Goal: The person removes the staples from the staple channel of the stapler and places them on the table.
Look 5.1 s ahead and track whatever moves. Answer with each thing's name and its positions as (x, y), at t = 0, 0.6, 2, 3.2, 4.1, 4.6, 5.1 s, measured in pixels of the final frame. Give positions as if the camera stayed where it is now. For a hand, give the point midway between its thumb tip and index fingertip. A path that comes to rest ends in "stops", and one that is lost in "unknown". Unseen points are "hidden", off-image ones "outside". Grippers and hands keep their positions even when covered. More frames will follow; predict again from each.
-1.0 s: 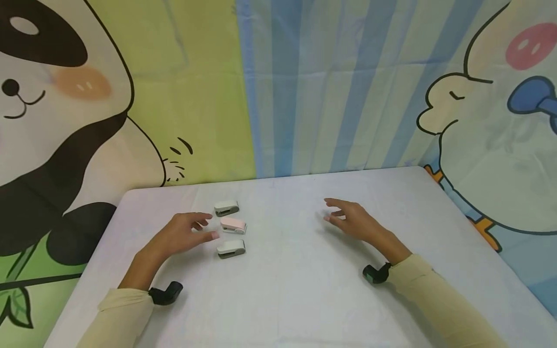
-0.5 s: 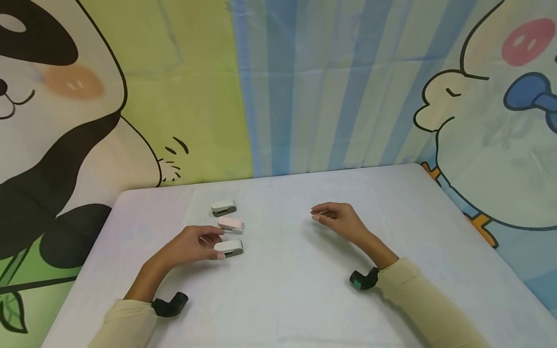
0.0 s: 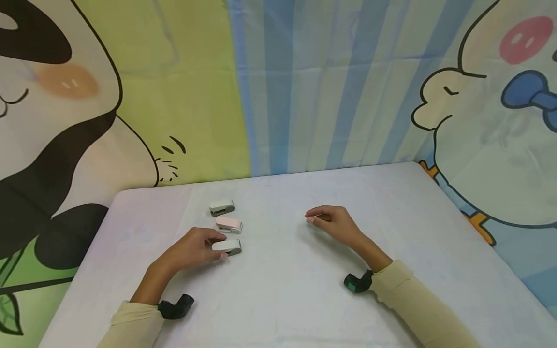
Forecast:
white and grey mini stapler: (227, 247) (249, 240) (279, 260) (279, 259) (282, 260) stops
left hand: (223, 249) (246, 244) (277, 267) stops
right hand: (306, 218) (297, 227) (279, 262) (277, 261) (283, 259) (285, 257) (289, 257)

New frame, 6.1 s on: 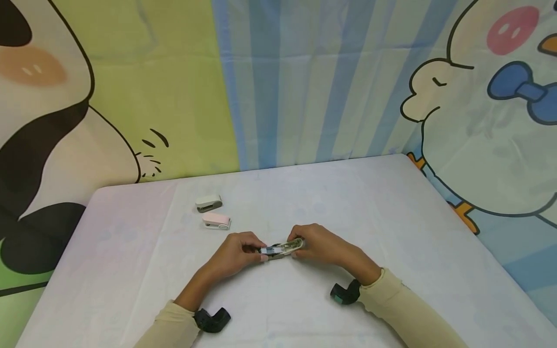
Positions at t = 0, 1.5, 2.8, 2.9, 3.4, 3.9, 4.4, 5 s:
small strip of staples: (271, 250) (272, 254) (280, 235) (281, 228) (284, 201) stops
right hand: (288, 252) (274, 259) (279, 238) (282, 232) (283, 204) (278, 199) (280, 201) (286, 207)

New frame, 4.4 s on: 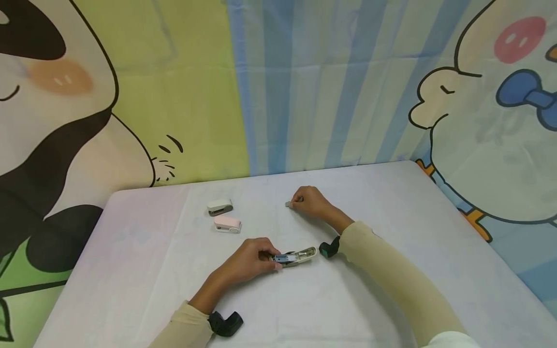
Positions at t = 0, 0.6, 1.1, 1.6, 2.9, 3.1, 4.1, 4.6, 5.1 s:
white and grey mini stapler: (292, 257) (293, 257) (294, 256) (294, 257) (301, 248) (310, 232) (333, 190) stops
left hand: (279, 263) (279, 264) (280, 263) (280, 264) (288, 255) (296, 240) (319, 194) stops
right hand: (289, 205) (295, 211) (298, 231) (305, 248) (312, 240) (321, 228) (345, 184) (345, 177) (343, 178)

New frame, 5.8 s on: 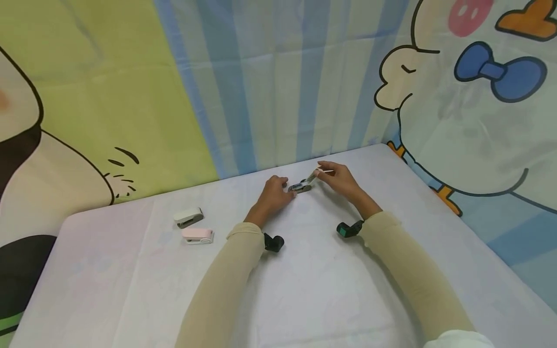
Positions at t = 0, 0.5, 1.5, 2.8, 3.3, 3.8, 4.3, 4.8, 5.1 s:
pink mini stapler: (198, 236) (198, 236) (198, 236) (199, 232) (221, 234) (238, 235) (256, 240) (259, 247) (257, 247)
left hand: (290, 186) (268, 182) (225, 191) (193, 236) (215, 236) (232, 239) (247, 246) (251, 254) (251, 255)
right hand: (315, 166) (302, 159) (233, 185) (203, 233) (225, 234) (242, 237) (260, 243) (262, 250) (259, 250)

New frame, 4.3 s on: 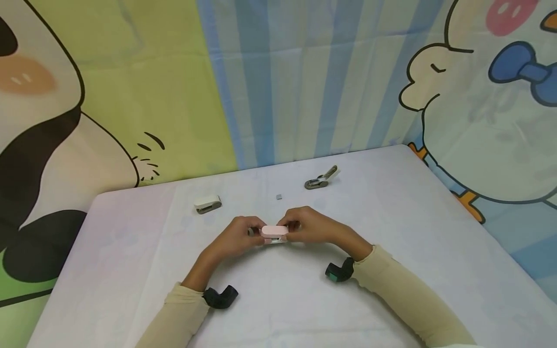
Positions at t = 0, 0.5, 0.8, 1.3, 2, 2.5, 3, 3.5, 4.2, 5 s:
pink mini stapler: (275, 233) (277, 240) (275, 240) (276, 239) (275, 239) (274, 238) (276, 239) (279, 238) (282, 238) (285, 240)
right hand: (278, 236) (280, 243) (277, 243) (271, 244) (271, 243) (272, 239) (278, 238) (285, 237) (297, 234) (291, 225)

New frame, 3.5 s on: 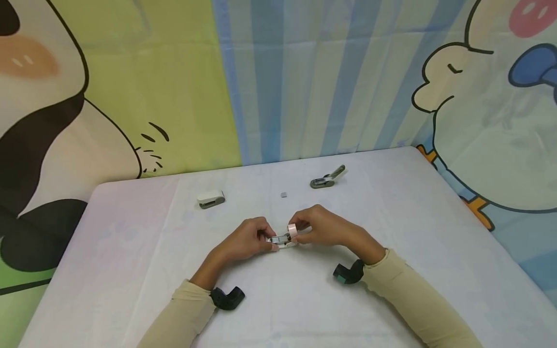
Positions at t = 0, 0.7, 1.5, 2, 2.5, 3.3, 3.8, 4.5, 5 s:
small strip of staples: (278, 239) (279, 238) (280, 237) (280, 239) (280, 240) (284, 235) (291, 217) (291, 213) (286, 207)
right hand: (290, 237) (303, 235) (297, 225) (286, 240) (283, 243) (286, 239) (292, 220) (292, 215) (286, 208)

